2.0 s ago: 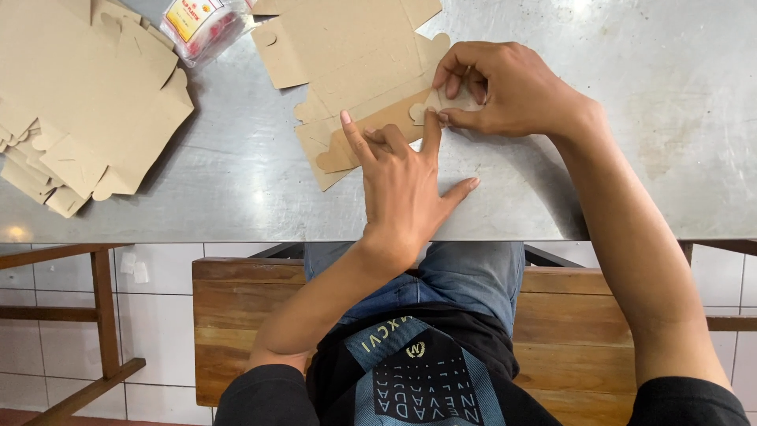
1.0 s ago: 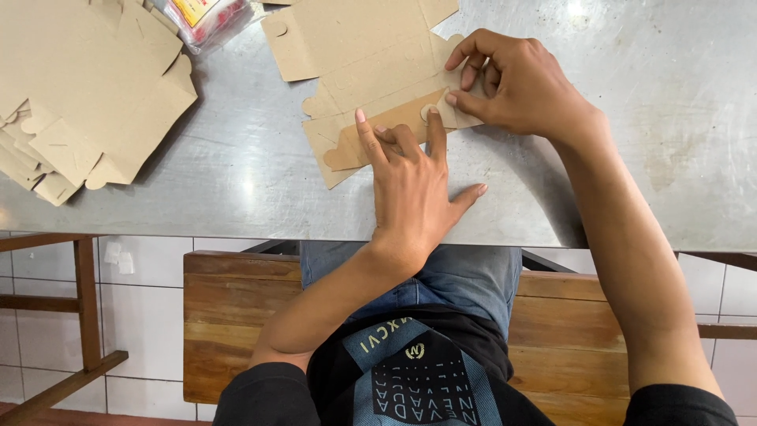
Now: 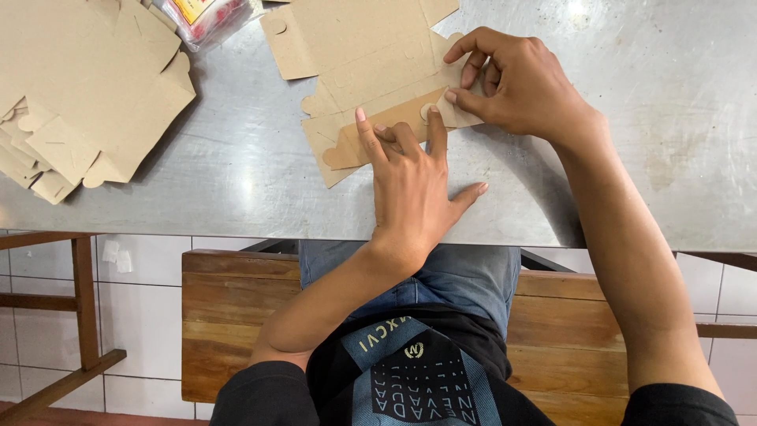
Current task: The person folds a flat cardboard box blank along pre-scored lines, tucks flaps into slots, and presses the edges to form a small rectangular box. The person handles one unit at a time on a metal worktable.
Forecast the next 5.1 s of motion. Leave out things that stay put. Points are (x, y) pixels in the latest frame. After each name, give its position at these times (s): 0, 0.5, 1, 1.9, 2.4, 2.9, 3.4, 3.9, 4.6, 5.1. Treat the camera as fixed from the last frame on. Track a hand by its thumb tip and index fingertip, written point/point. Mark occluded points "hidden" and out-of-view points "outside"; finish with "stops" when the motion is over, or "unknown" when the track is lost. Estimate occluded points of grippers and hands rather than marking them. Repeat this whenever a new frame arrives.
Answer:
left hand: (488, 186)/(430, 108) (487, 185)/(431, 109) (488, 183)/(430, 107) (490, 183)/(430, 107) (490, 184)/(429, 106) (491, 183)/(429, 105) (416, 199)/(381, 139) (348, 183)/(321, 155) (377, 208)/(357, 166) (344, 135)/(334, 125)
right hand: (456, 100)/(454, 68) (454, 93)/(454, 64) (460, 122)/(446, 69) (451, 96)/(453, 60) (458, 103)/(451, 63) (455, 121)/(444, 58) (442, 82)/(448, 52) (407, 122)/(375, 122) (392, 135)/(359, 119) (398, 136)/(362, 137)

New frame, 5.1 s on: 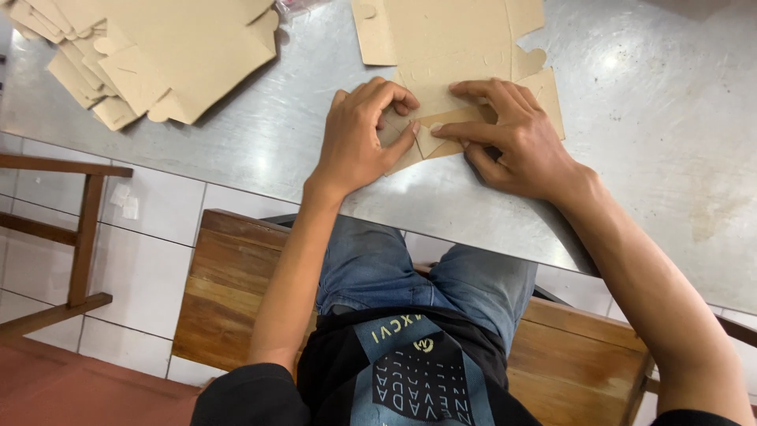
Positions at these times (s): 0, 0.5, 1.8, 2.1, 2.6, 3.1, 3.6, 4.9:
left hand: (418, 125)/(412, 113) (429, 155)/(421, 111) (424, 142)/(421, 102) (427, 153)/(422, 102) (422, 135)/(417, 103) (419, 125)/(418, 102) (427, 151)/(423, 104) (435, 171)/(427, 132)
right hand: (469, 137)/(436, 130) (468, 139)/(436, 130) (469, 139)/(435, 129) (467, 139)/(435, 130) (469, 136)/(434, 128) (468, 138)/(436, 129) (469, 138)/(435, 130) (556, 129)/(543, 118)

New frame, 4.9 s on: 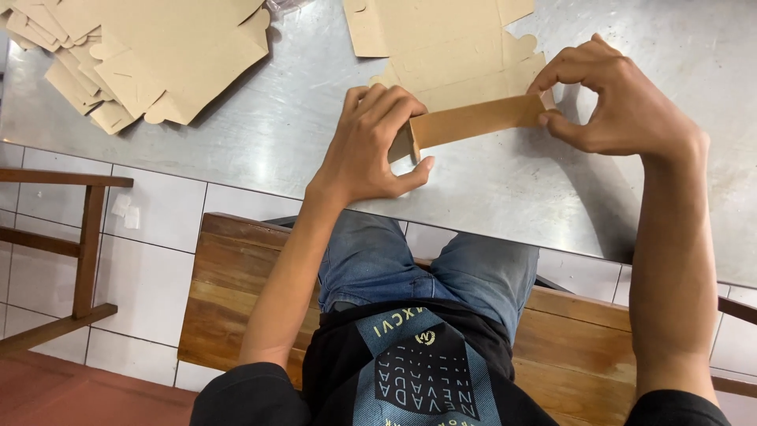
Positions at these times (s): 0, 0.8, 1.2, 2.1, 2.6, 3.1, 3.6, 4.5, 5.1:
brown cardboard box blank: (447, 50) (449, 61) (451, 63) (544, 22) outside outside outside stops
left hand: (431, 159)/(421, 121) (426, 159)/(438, 138) (421, 168)/(431, 165) (563, 149)/(570, 58) (584, 33)/(587, 35) (574, 44)/(580, 42) (579, 49)/(583, 57) (578, 53)/(585, 57) (579, 56)/(584, 59)
right hand: (549, 113)/(536, 102) (517, 144)/(504, 95) (527, 106)/(513, 82) (600, 65)/(610, 70) (664, 32)/(665, 57) (634, 44)/(657, 66) (604, 72)/(618, 67) (609, 65)/(611, 33) (606, 66)/(609, 33)

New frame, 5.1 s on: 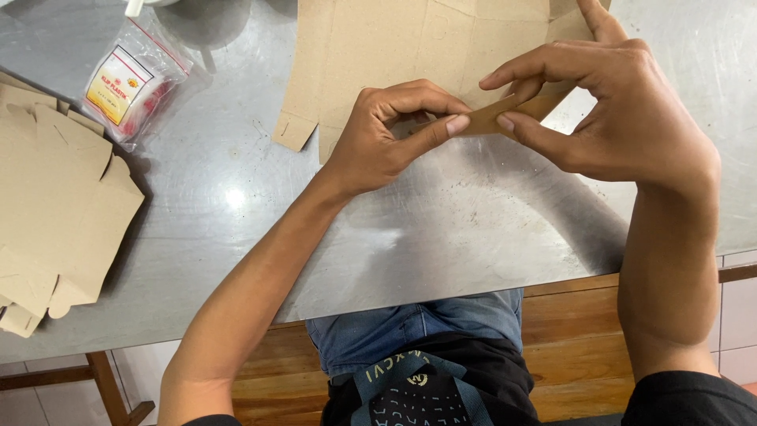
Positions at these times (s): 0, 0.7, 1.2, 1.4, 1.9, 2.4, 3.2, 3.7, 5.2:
brown cardboard box blank: (432, 57) (425, 58) (417, 55) (416, 55) (422, 63) (424, 86) (344, 122) (428, 86) (417, 105)
left hand: (464, 122)/(472, 120) (466, 129)/(486, 121) (469, 138)/(469, 138) (469, 139)/(468, 137) (478, 174)/(477, 167) (482, 195)/(468, 182) (406, 121)/(438, 94) (472, 212)/(473, 156) (457, 162)/(459, 178)
right hand: (499, 118)/(488, 87) (527, 60)/(513, 49) (552, 21)/(534, 17) unknown

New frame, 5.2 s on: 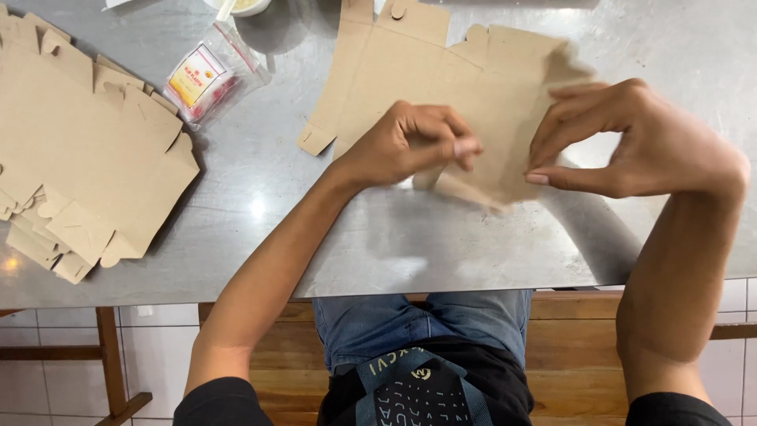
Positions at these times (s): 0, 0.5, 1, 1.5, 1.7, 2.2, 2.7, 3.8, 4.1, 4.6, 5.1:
brown cardboard box blank: (440, 101) (439, 113) (432, 131) (430, 129) (417, 131) (385, 131) (384, 127) (394, 121) (392, 122) stops
left hand: (470, 150)/(471, 167) (481, 215)/(494, 160) (494, 211)/(498, 150) (436, 210)/(447, 90) (434, 208)/(448, 86) (381, 123)/(390, 71) (367, 43)/(384, 21) (428, 125)/(425, 53) stops
right hand: (530, 186)/(533, 183) (559, 97)/(598, 119) (539, 79)/(561, 40) (534, 20)/(528, 32) (479, 19)/(478, 41) (424, 52)/(409, 72) (425, 62)/(410, 80) (442, 116)/(443, 44) (443, 170)/(430, 45) (442, 143)/(440, 38) (450, 81)/(452, 36)

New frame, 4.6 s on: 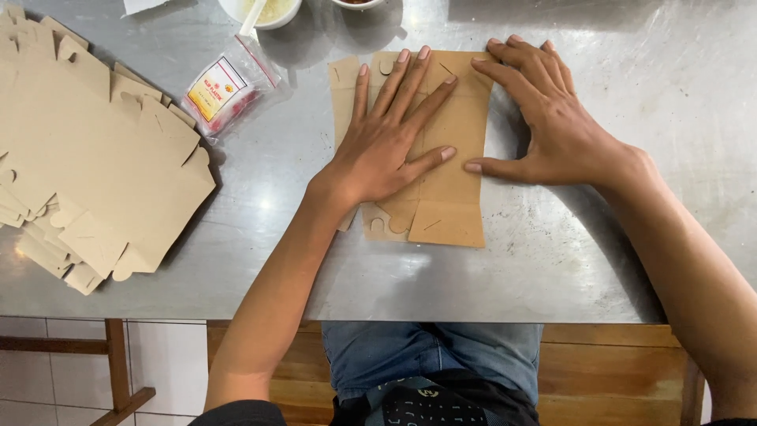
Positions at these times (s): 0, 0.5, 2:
right hand: (470, 171)/(474, 61) (481, 105)/(486, 58) (467, 200)/(470, 72)

